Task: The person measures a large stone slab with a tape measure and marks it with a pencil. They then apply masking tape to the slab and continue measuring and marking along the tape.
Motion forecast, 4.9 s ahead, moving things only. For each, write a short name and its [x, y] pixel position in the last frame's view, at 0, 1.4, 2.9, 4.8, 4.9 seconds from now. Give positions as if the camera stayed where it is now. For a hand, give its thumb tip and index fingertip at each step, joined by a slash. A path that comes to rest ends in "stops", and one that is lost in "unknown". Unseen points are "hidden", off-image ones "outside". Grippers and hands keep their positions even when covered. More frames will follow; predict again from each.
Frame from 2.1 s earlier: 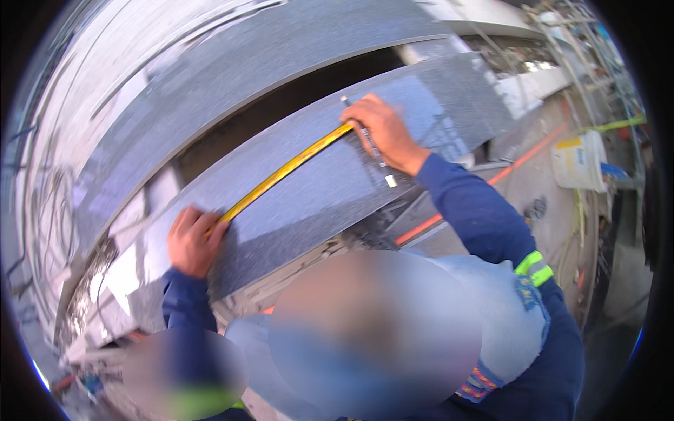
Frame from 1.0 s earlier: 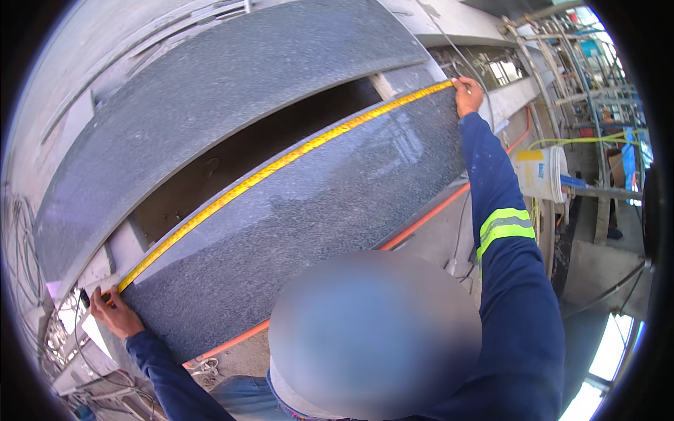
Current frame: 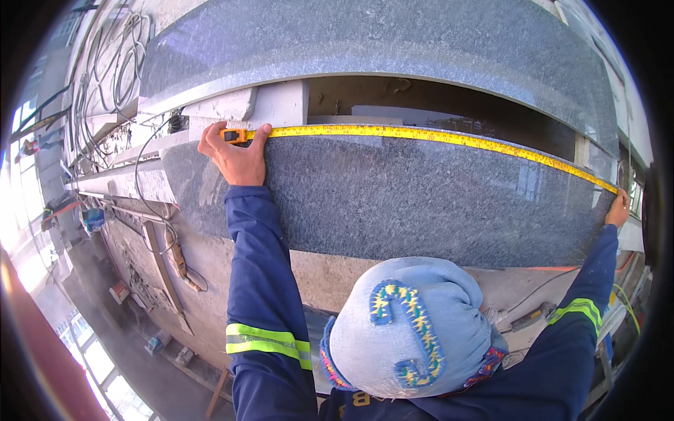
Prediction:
yellow tape measure with orange case: [235, 136] [233, 143] [231, 144] [241, 146] [242, 148]
black pencil with gold end: hidden [372, 91] [376, 99] [361, 115] [364, 116]
left hand: [267, 127]/[223, 125] [275, 141]/[224, 128] [274, 143]/[219, 132] [286, 141]/[231, 132] [286, 141]/[231, 132]
right hand: [621, 189]/[621, 187] [324, 115]/[336, 118] [329, 115]/[339, 122] [321, 111]/[323, 110] [321, 112]/[324, 110]

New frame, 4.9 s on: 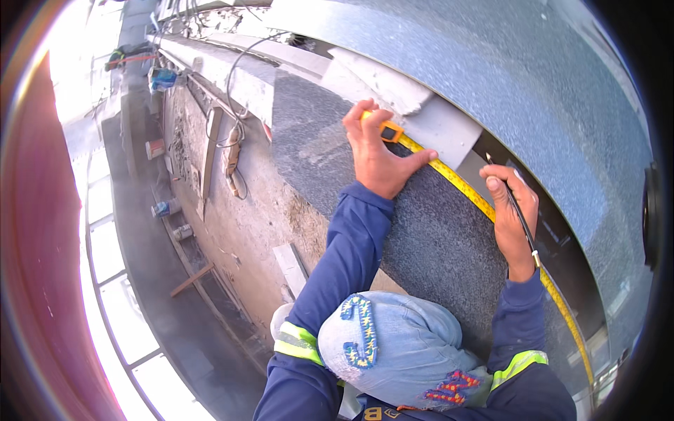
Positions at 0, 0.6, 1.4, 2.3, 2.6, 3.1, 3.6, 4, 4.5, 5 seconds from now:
yellow tape measure with orange case: [389, 132] [382, 125] [403, 111] [386, 123] stops
black pencil with gold end: [516, 208] [523, 218] [527, 251] [535, 200] [535, 199] [534, 199] [532, 198] [533, 201] [534, 192] [532, 191]
left hand: [432, 154]/[389, 111] [428, 146]/[384, 104] [443, 133]/[401, 94] [425, 143]/[388, 103] stops
right hand: [489, 173]/[489, 167] [508, 181]/[506, 174] [519, 208]/[524, 198] [493, 181]/[502, 193] [492, 182]/[502, 194] [491, 180]/[500, 191] [491, 179]/[494, 184] [490, 174]/[495, 182] stops

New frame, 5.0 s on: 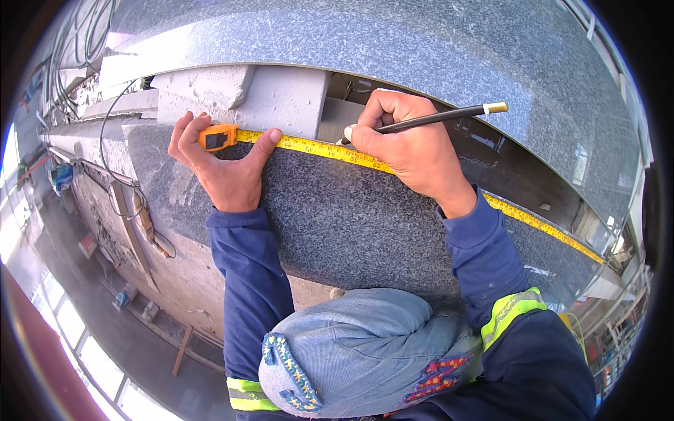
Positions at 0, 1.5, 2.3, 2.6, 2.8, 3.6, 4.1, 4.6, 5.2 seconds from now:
yellow tape measure with orange case: [218, 138] [218, 140] [218, 142] [219, 142] [220, 143] [221, 144] [221, 143] [235, 146] [283, 364]
black pencil with gold end: [423, 121] [419, 121] [421, 122] [416, 126] [416, 120] [415, 114] [419, 112] [402, 158] [440, 374]
left hand: [279, 132]/[205, 115] [274, 136]/[205, 118] [268, 143]/[202, 129] [269, 143]/[201, 131] [269, 144]/[202, 130] [271, 143]/[203, 131] [272, 139]/[207, 125] [280, 128]/[231, 121] [313, 340]/[299, 330]
right hand: [351, 134]/[368, 140] [347, 132]/[364, 138] [348, 132]/[365, 141] [345, 132]/[363, 142] [347, 130]/[364, 139] [346, 132]/[362, 141] [350, 124]/[356, 133] [343, 148]/[353, 117] [415, 362]/[428, 350]

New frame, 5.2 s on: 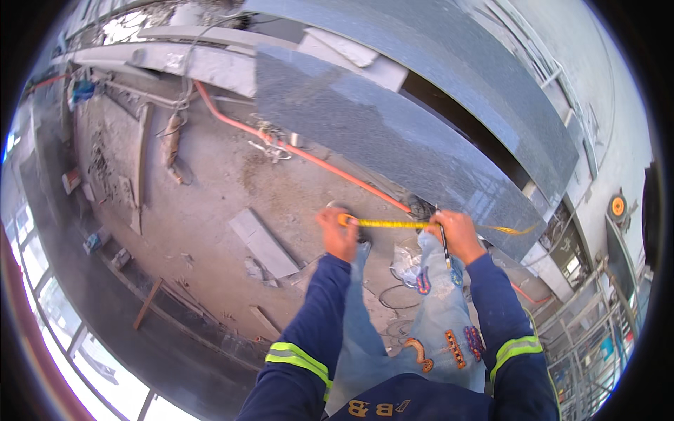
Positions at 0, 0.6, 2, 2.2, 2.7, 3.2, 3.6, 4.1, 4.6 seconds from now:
yellow tape measure with orange case: [344, 220] [332, 255] [348, 151] [440, 123] [510, 82] stops
black pencil with gold end: [443, 242] [355, 288] [349, 183] [441, 154] [504, 99] [439, 122] [398, 163] [376, 149] [364, 145]
roll of white masking tape: hidden hidden [143, 116] [127, 163] [337, 94] [365, 125] [384, 138] [387, 134] [381, 136]
left hand: [355, 220]/[345, 211] [297, 243]/[295, 213] [144, 130]/[138, 130] [132, 168]/[123, 175] [330, 111]/[320, 106] [354, 128]/[337, 126] [373, 120]/[367, 121] [398, 103]/[396, 102] [399, 102]/[396, 100]
right hand: [427, 231]/[434, 223] [328, 270]/[344, 252] [344, 166]/[366, 150] [437, 134]/[458, 119] [514, 91]/[522, 81] [431, 106]/[439, 101] [380, 153]/[398, 139] [375, 132]/[393, 131] [369, 132]/[387, 133]

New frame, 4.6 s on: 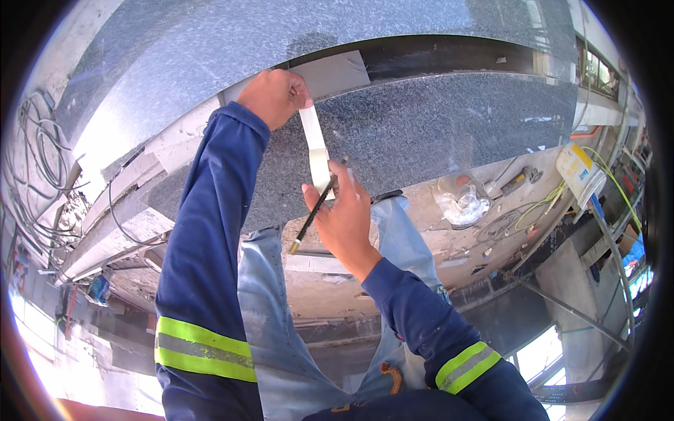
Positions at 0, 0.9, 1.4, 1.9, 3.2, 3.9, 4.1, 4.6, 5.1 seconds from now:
black pencil with gold end: [315, 210] [327, 199] [283, 177] [321, 223] [342, 225] [338, 210] [341, 211] [322, 272] [378, 316]
roll of white masking tape: [322, 177] [304, 124] [209, 32] hidden [319, 161] [301, 131] [298, 135] [274, 189] [360, 289]
strip of white masking tape: [312, 127] [320, 143] [297, 93] [310, 116] [343, 176] [366, 200] [364, 196] [361, 189] [366, 188]
left hand: [307, 101]/[302, 98] [301, 82]/[295, 73] [269, 40]/[261, 37] [272, 34]/[262, 36] [298, 71]/[287, 59] [346, 190]/[355, 173] [346, 186]/[353, 171] [340, 180]/[354, 172] [346, 204]/[361, 184]
right hand: [307, 187]/[326, 166] [303, 181]/[324, 165] [313, 166]/[305, 155] [339, 210]/[338, 199] [351, 207]/[354, 201] [342, 199]/[350, 189] [341, 197]/[343, 189] [323, 249]/[326, 244] [378, 304]/[391, 300]

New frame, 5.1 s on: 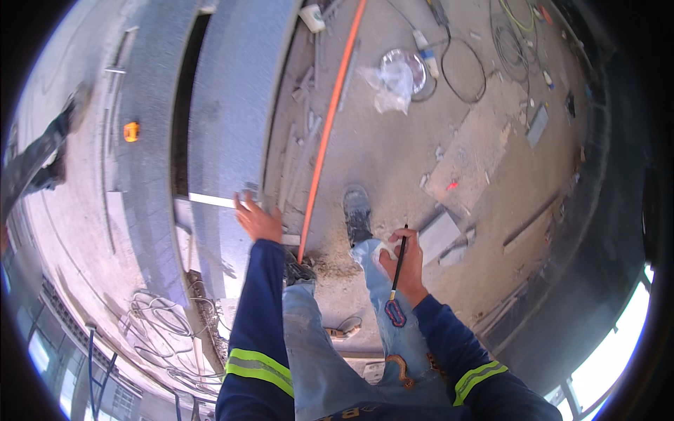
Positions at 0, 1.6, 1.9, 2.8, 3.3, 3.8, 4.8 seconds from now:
yellow tape measure with orange case: [131, 132] [179, 125] [282, 138] [174, 210] [179, 224] [207, 232] [191, 223]
black pencil with gold end: [399, 263] [327, 130] [330, 98] outside outside outside [173, 155]
roll of white masking tape: [398, 250] [144, 215] stops
left hand: [274, 208]/[252, 193] [189, 132]/[177, 124] [309, 137]/[293, 129] [210, 256]/[203, 263] [196, 244]/[187, 255] [200, 211]/[192, 229] [196, 204]/[183, 231]
right hand: [384, 252]/[395, 237] [295, 129]/[304, 122] [295, 127]/[298, 120] outside outside outside [178, 186]/[182, 181]

